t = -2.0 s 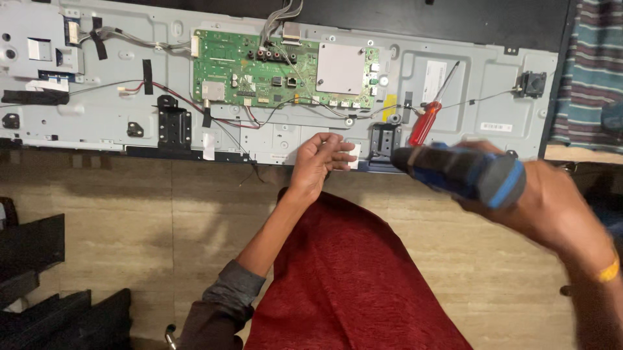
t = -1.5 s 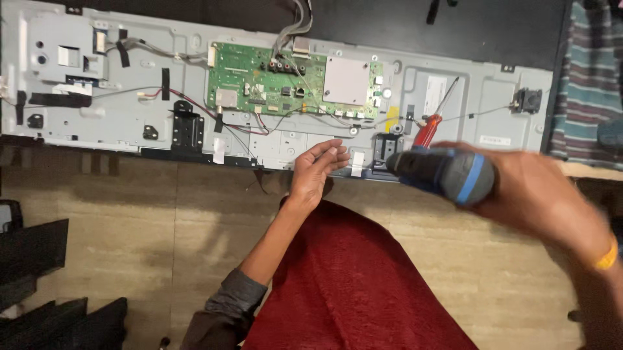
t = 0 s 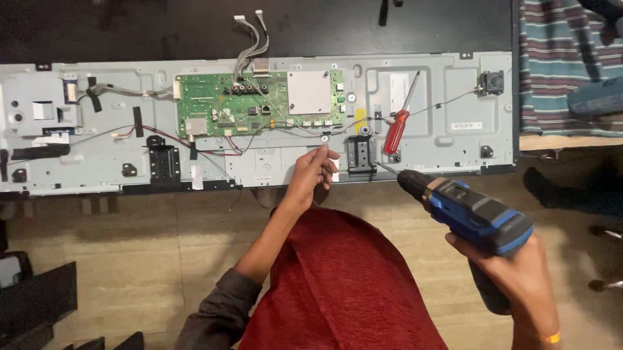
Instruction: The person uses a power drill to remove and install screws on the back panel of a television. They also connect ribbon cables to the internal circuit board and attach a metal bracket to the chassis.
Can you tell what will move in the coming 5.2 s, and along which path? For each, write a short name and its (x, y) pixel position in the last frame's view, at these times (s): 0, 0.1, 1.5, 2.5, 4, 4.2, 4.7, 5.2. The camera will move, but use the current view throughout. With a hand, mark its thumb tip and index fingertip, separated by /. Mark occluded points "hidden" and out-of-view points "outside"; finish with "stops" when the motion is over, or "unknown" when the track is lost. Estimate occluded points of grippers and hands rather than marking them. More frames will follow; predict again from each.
blue and black cordless drill: (472, 214) (471, 212) (394, 158) (224, 178) (463, 232) (459, 212) (452, 159) (442, 124)
left hand: (324, 147)/(336, 160) (323, 148)/(336, 160) (177, 152)/(198, 152) outside (325, 132)/(336, 141) (319, 139)/(329, 147) (312, 142)/(322, 149) (309, 145)/(320, 153)
right hand: (452, 240)/(468, 223) (450, 237)/(465, 218) (307, 141)/(316, 114) (164, 198)/(171, 170) (428, 248)/(446, 228) (429, 228)/(446, 211) (432, 181)/(448, 167) (436, 155)/(455, 139)

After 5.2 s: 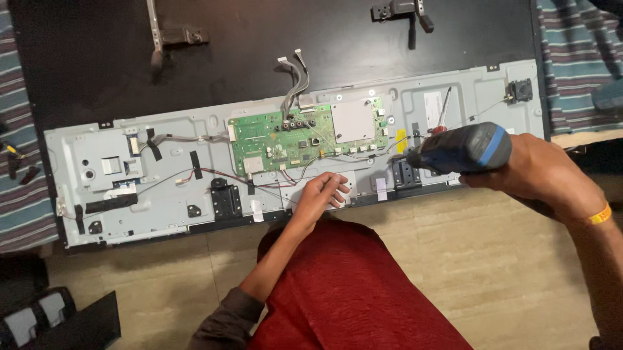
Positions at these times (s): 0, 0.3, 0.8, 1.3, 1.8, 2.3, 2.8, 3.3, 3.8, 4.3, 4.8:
blue and black cordless drill: (465, 149) (447, 109) (341, 21) (354, 28) (357, 37) (360, 47) stops
small black plastic bracket: (74, 193) (74, 193) (74, 193) (74, 193) (74, 193) (48, 188) (186, 208) (348, 193) (368, 192) (363, 191) (360, 190)
small black plastic bracket: hidden hidden hidden hidden (41, 195) (30, 192) (172, 217) (262, 205) (298, 219) (306, 223) (306, 220)
left hand: (336, 176)/(346, 182) (321, 177)/(330, 181) (240, 190)/(248, 185) (72, 219)/(70, 220) (41, 234)/(36, 238) (68, 223)/(73, 215) (171, 199)/(194, 202) (263, 192)/(277, 194) (298, 206)/(311, 207) (307, 209)/(318, 211) (307, 207)/(318, 209)
right hand: (470, 184)/(485, 166) (435, 146)/(441, 88) (349, 34)/(324, 14) (344, 68)/(336, 47) (123, 196)/(112, 193) (53, 194)/(35, 186) (187, 215)/(174, 199) (348, 199)/(344, 187) (372, 202)/(370, 190) (359, 197)/(362, 186) (358, 202)/(362, 182)

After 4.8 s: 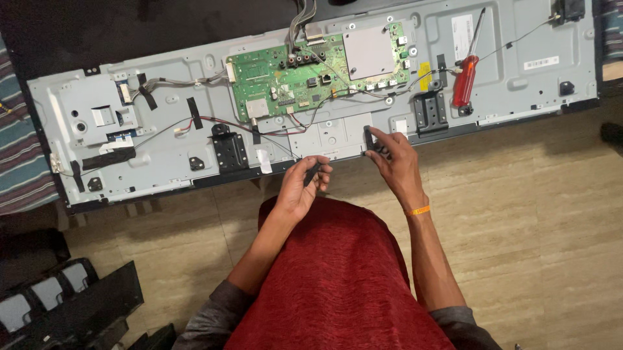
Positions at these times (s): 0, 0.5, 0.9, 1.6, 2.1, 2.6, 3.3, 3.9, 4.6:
small black plastic bracket: (311, 173) (314, 173) (313, 169) (324, 154) (307, 154) (296, 154) (294, 151) (297, 154) (280, 151)
thin black wire: (284, 149) (284, 149) (284, 149) (291, 153) (281, 154) (254, 157) (267, 153) (273, 153) (266, 148)
left hand: (312, 159)/(324, 162) (296, 150)/(325, 152) (278, 150)/(317, 144) (285, 170)/(292, 173) (280, 179)/(284, 181) (244, 169)/(252, 182) (259, 176)/(266, 183) (281, 176)/(279, 175) (260, 176)/(269, 166)
right hand: (367, 154)/(372, 130) (349, 170)/(354, 151) (304, 175)/(307, 158) (324, 159)/(323, 146) (314, 157)/(306, 149) (310, 166)/(294, 158) (334, 169)/(324, 158) (300, 168)/(298, 146) (381, 7)/outside

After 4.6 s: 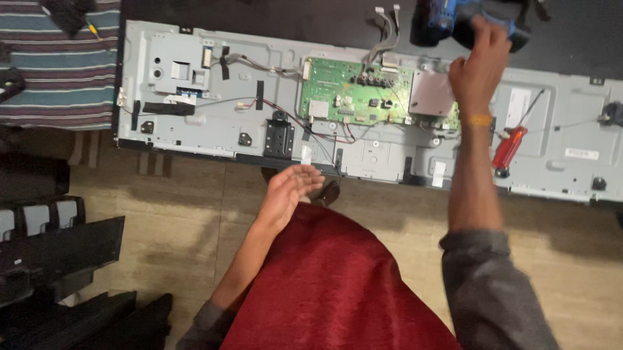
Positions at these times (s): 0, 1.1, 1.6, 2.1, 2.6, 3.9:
blue and black cordless drill: (450, 19) (409, 208) (415, 224) outside outside (424, 218)
left hand: (301, 175)/(311, 169) (300, 122)/(313, 136) (313, 124)/(319, 133) (326, 132)/(331, 143) (328, 120)/(333, 133) (359, 177)/(371, 169)
right hand: (453, 65)/(468, 28) (410, 221)/(422, 202) (400, 236)/(412, 225) (417, 254)/(426, 237) (418, 260)/(436, 236) (421, 242)/(442, 226)

